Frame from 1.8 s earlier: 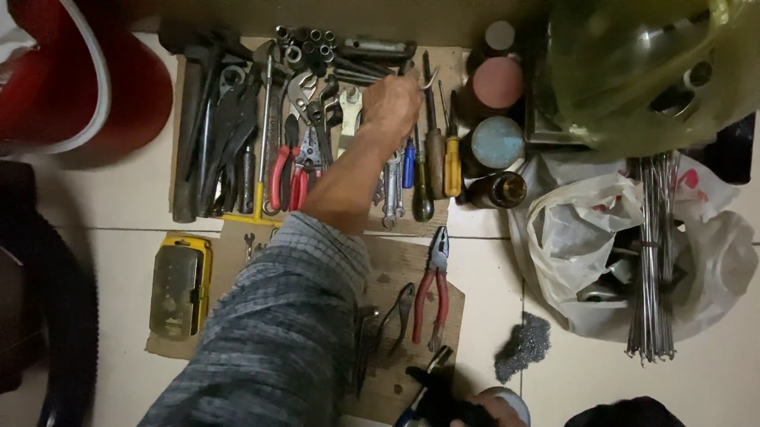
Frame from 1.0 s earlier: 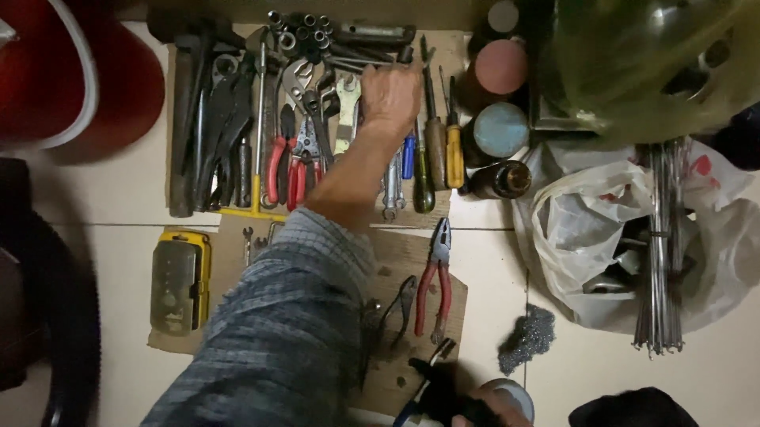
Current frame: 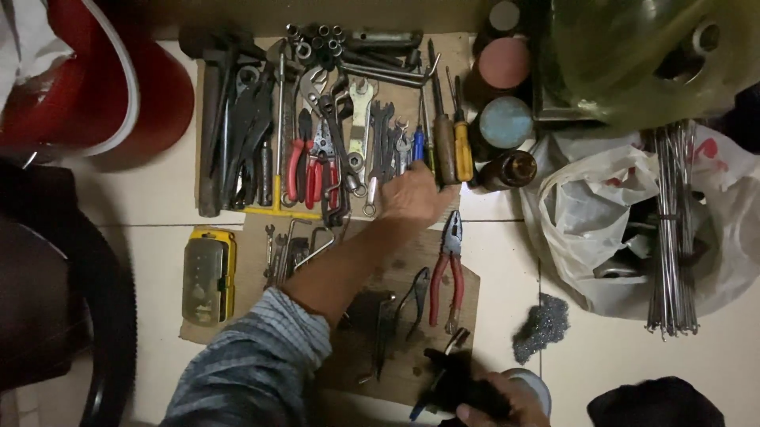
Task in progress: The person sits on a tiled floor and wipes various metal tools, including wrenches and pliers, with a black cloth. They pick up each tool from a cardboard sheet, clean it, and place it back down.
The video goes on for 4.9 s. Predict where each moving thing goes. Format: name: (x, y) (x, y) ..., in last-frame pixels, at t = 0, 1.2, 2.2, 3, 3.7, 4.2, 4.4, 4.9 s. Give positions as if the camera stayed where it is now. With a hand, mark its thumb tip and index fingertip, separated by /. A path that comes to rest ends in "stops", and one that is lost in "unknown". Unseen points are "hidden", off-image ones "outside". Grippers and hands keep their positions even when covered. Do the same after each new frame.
black cloth: (463, 387) (484, 350) (409, 407) (367, 403) outside outside (378, 416) outside
long screwdriver with dark green handle: (427, 145) (439, 254) (387, 374) (435, 251) (294, 313) (328, 315) (300, 315) (309, 315)
left hand: (458, 184)/(426, 186) (399, 361)/(400, 319) outside (354, 405)/(364, 420) (266, 367)/(288, 385) (315, 373)/(334, 380) (276, 377)/(315, 379) (308, 403)/(320, 411)
right hand: (464, 409)/(470, 390) (511, 390)/(496, 324) (404, 386)/(415, 352) (349, 406)/(376, 361) outside/(324, 397) outside (375, 421)/(382, 402) outside/(351, 411)

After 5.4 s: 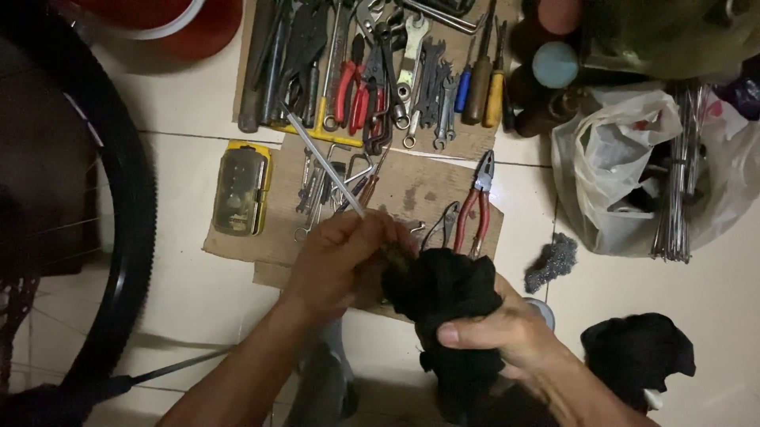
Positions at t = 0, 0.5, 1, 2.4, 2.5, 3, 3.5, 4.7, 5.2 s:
black cloth: (451, 308) (452, 307) (450, 311) (485, 294) (490, 290) stops
long screwdriver with dark green handle: (356, 206) (362, 202) (393, 209) (349, 84) (347, 72) (340, 66) (360, 65) (344, 68) (344, 73)
left hand: (384, 222)/(389, 247) (372, 200)/(392, 226) (415, 225)/(403, 250) (358, 121)/(339, 91) (351, 112)/(335, 81) (347, 107)/(333, 87) (374, 108)/(355, 82) (344, 88)/(339, 87) (345, 118)/(326, 93)
right hand: (446, 338)/(429, 284) (432, 323)/(427, 279) (441, 316)/(435, 285) (478, 291)/(469, 270) (484, 288)/(472, 271) (495, 286)/(483, 274) (489, 285)/(477, 268) stops

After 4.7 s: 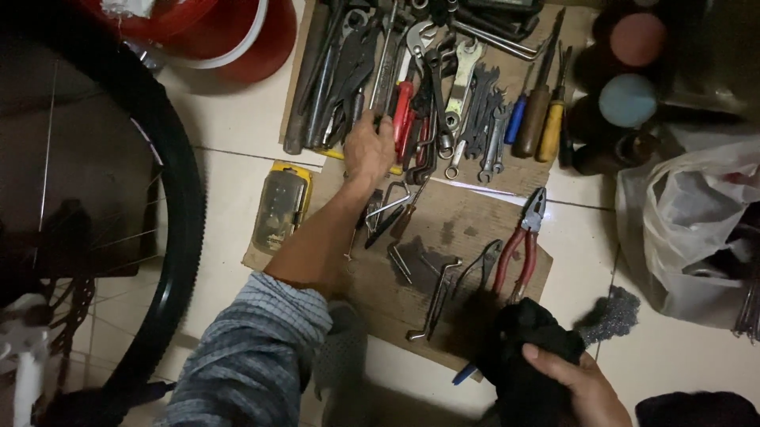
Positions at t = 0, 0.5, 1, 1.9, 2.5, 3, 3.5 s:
black cloth: (532, 353) (532, 351) (532, 358) (551, 350) (571, 357) (584, 329) (505, 291)
screwdriver with brown wooden handle: (541, 89) (541, 89) (541, 89) (541, 89) (545, 84) (541, 102) (544, 209)
left hand: (386, 117)/(381, 114) (385, 145)/(368, 119) (368, 163)/(357, 134) (529, 158)/(502, 146) (551, 135)/(523, 117) (527, 138)/(518, 140) (468, 308)/(476, 270)
right hand: (527, 347)/(515, 332) (524, 343)/(515, 329) (526, 347)/(518, 335) (577, 392)/(567, 357) (597, 387)/(603, 348) (605, 352)/(610, 302) (485, 278)/(518, 243)

